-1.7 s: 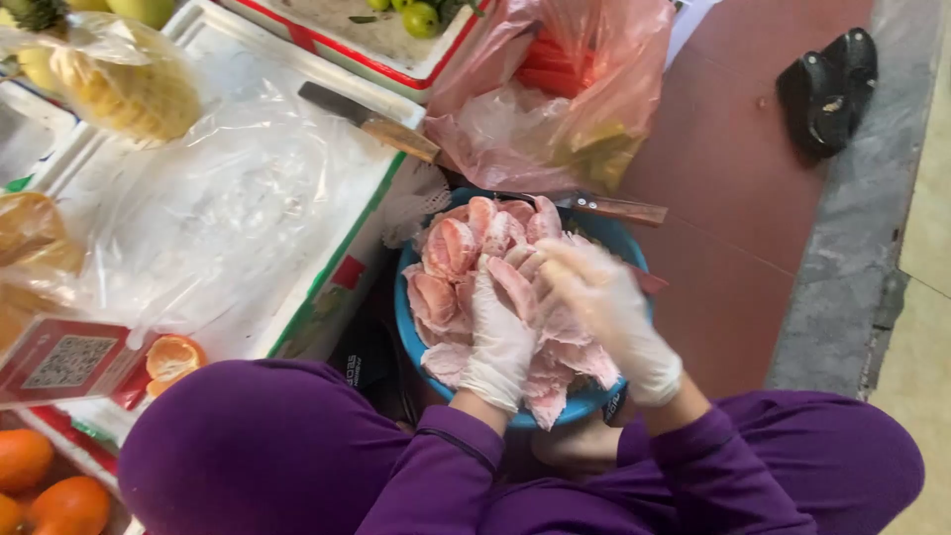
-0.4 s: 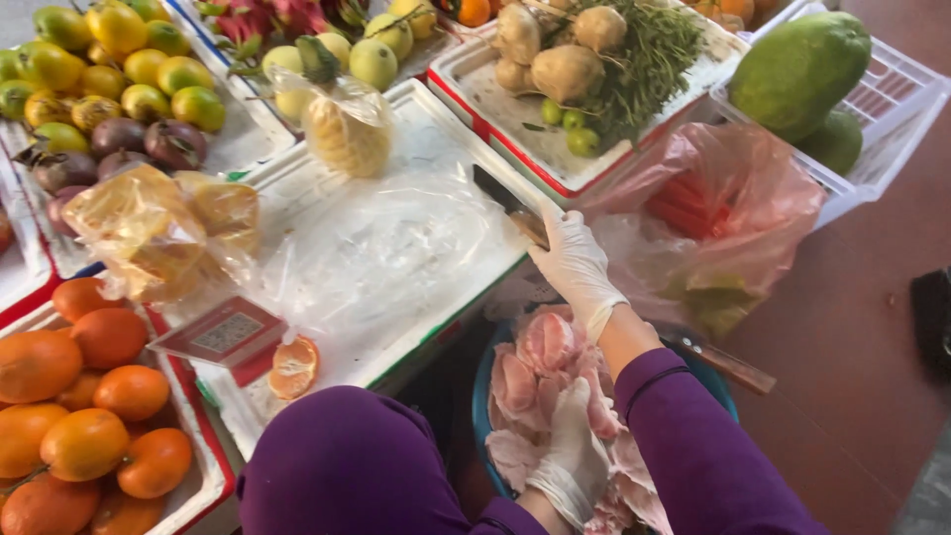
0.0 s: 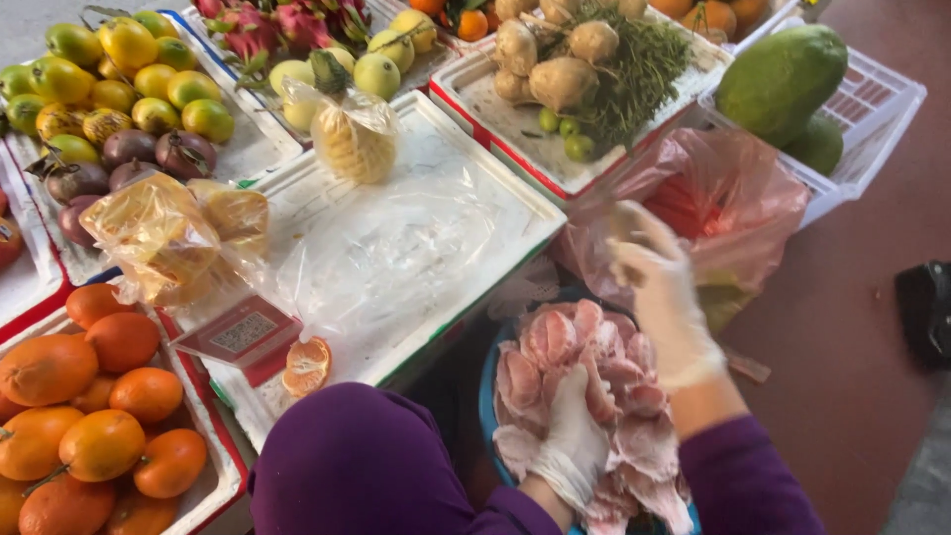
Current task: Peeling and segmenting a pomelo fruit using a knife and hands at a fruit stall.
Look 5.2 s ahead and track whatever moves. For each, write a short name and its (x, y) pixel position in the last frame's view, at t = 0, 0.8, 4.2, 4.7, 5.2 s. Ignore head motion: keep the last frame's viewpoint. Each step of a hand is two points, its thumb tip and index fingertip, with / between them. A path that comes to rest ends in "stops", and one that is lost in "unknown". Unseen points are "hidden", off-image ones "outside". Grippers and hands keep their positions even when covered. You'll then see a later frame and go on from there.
wooden-handled knife with dark square-tipped blade: (623, 230) (728, 526) hidden hidden hidden
pink pomelo segment: (597, 386) (646, 379) (610, 389) (605, 390) (630, 370)
left hand: (580, 368)/(596, 370) (637, 338)/(644, 349) (602, 378)/(619, 366) (597, 374)/(616, 371) (603, 349)/(626, 345)
right hand: (619, 252)/(621, 206) (710, 491)/(697, 454) unknown

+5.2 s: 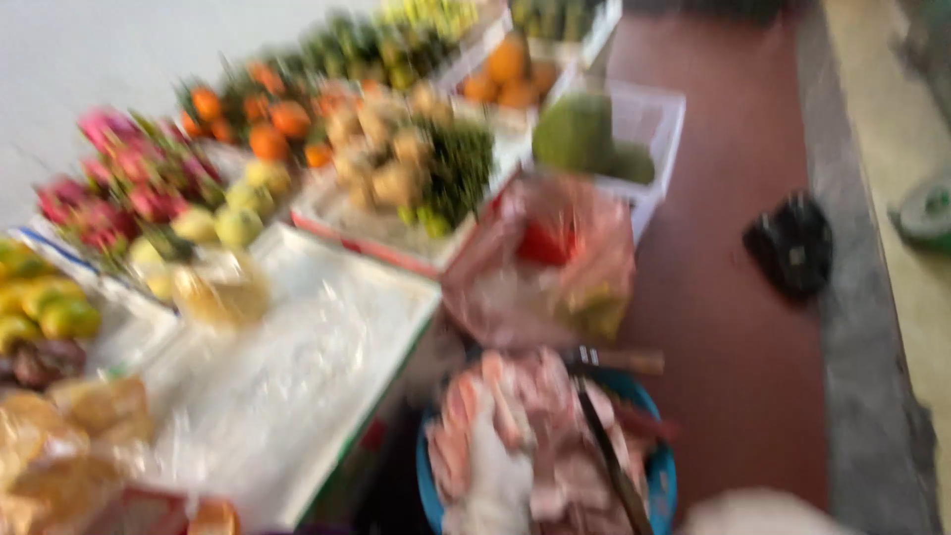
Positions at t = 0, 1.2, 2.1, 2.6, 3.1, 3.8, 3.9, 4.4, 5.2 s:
wooden-handled knife with dark square-tipped blade: hidden (597, 464) (562, 507) (566, 507) (550, 476) (566, 456) (589, 452) (584, 497) (576, 456)
pink pomelo segment: (505, 404) (491, 402) (491, 403) (496, 403) (523, 414) (552, 422) (552, 429) (535, 413) (542, 432)
left hand: (475, 395)/(495, 384) (477, 387)/(492, 383) (472, 389)/(490, 387) (477, 384)/(495, 379) (503, 403)/(514, 382) (545, 400)/(562, 399) (549, 399)/(563, 405) (515, 397)/(534, 383) (535, 391)/(545, 399)

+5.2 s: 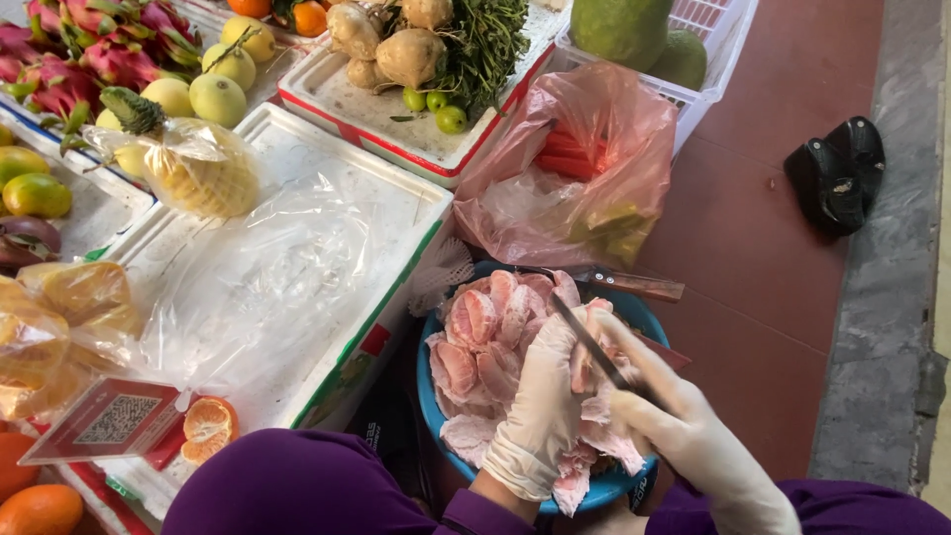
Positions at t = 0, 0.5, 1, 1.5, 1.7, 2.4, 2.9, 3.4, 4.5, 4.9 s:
wooden-handled knife with dark square-tipped blade: (615, 376) (621, 413) (619, 408) (605, 385) (612, 373) (637, 412) (621, 378) (656, 383) (662, 365) (678, 363)
pink pomelo segment: (584, 349) (579, 327) (585, 327) (593, 328) (593, 335) (586, 330) (604, 340) (606, 350) (611, 360) (621, 369)
left hand: (580, 306)/(591, 316) (558, 314)/(580, 300) (562, 317)/(582, 303) (593, 311)/(605, 323) (591, 310)/(608, 315) (583, 307)/(595, 314) (593, 313)/(611, 319) (597, 318)/(618, 313) (611, 333)/(633, 316) (623, 345)/(647, 323)
right hand: (618, 405)/(601, 327) (610, 445)/(611, 366) (614, 436)/(610, 362) (601, 415)/(600, 359) (624, 396)/(607, 353) (634, 445)/(642, 352) (618, 415)/(619, 335) (652, 375)/(625, 332) (671, 366)/(642, 332) (689, 349)/(641, 330)

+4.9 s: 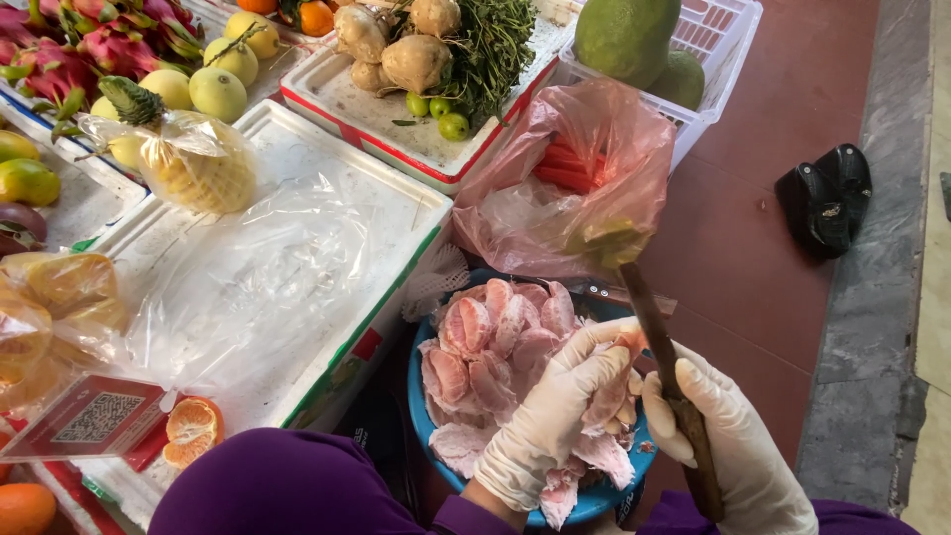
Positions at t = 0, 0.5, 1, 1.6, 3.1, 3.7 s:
wooden-handled knife with dark square-tipped blade: (669, 374) (665, 381) (633, 382) (630, 420) (638, 432) (638, 432)
pink pomelo segment: (614, 379) (617, 354) (585, 352) (532, 329) (547, 329) (537, 329)
left hand: (617, 355)/(640, 334) (615, 351)/(632, 321) (586, 337)/(597, 307) (497, 299)/(537, 280) (566, 320)/(549, 295) (563, 316)/(545, 296)
right hand: (681, 360)/(633, 340) (682, 359)/(631, 337) (650, 358)/(623, 354) (624, 397)/(643, 367) (580, 360)/(573, 346) (570, 372)/(561, 361)

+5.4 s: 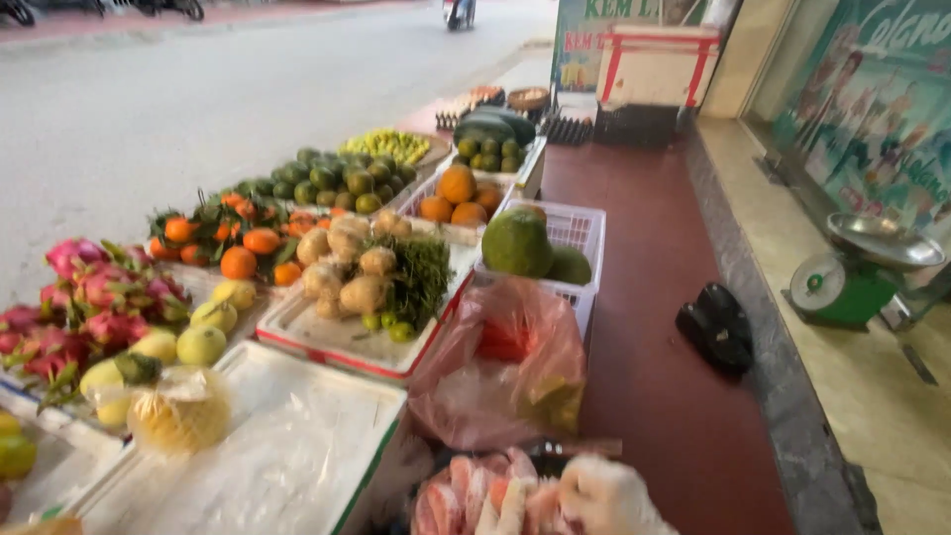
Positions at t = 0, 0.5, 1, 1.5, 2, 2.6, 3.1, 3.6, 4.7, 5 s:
pink pomelo segment: hidden (479, 519) (475, 490) (534, 511) (535, 510) (549, 495) (549, 498) (550, 516) (540, 512) (548, 515)
right hand: (566, 498)/(570, 500) (594, 532)/(591, 533) outside (553, 500)/(552, 484) (566, 496)/(566, 475) (574, 494)/(569, 470) (574, 494)/(569, 473) (583, 502)/(574, 493) (565, 497)/(557, 501) (561, 503)/(558, 508)

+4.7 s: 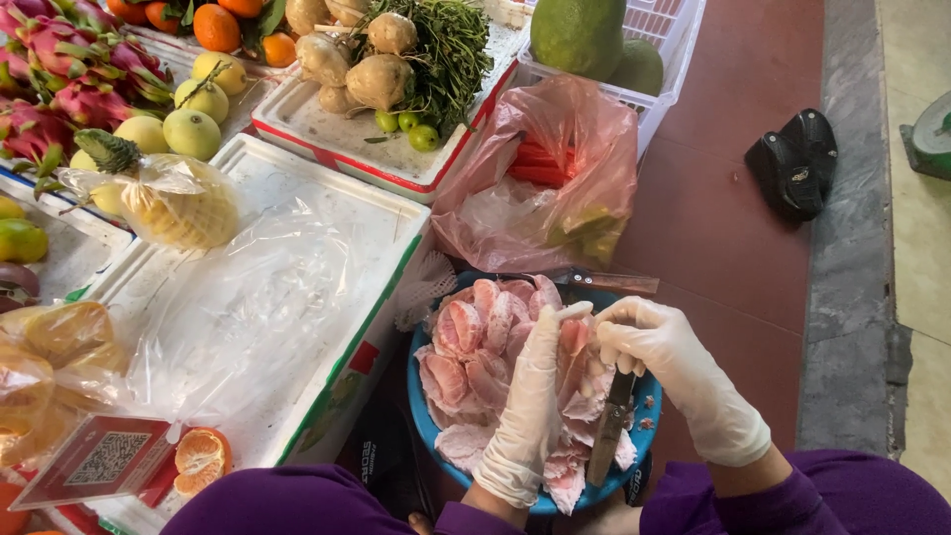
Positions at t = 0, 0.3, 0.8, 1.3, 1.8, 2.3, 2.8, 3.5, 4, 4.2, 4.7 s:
pink pomelo segment: (575, 345) (583, 348) (592, 351) (541, 334) (522, 327) (574, 333) (576, 335) (550, 340) (561, 333) (574, 332) (585, 337)
left hand: (549, 317)/(591, 313) (576, 334)/(597, 312) (585, 338)/(601, 320) (513, 316)/(537, 289) (523, 319)/(521, 296) (564, 304)/(562, 309) (569, 324)/(575, 304) (529, 306)/(551, 285) (537, 306)/(558, 290) (550, 311)/(556, 287) (567, 320)/(549, 287)
right hand: (606, 334)/(594, 336) (597, 338)/(592, 342) (608, 341)/(603, 349) (612, 340)/(590, 358) (558, 382)/(552, 371) (605, 325)/(602, 311) (597, 346)/(586, 322) (599, 389)/(592, 337) (573, 356)/(574, 337) (585, 347)/(580, 331) (601, 333)/(593, 327)

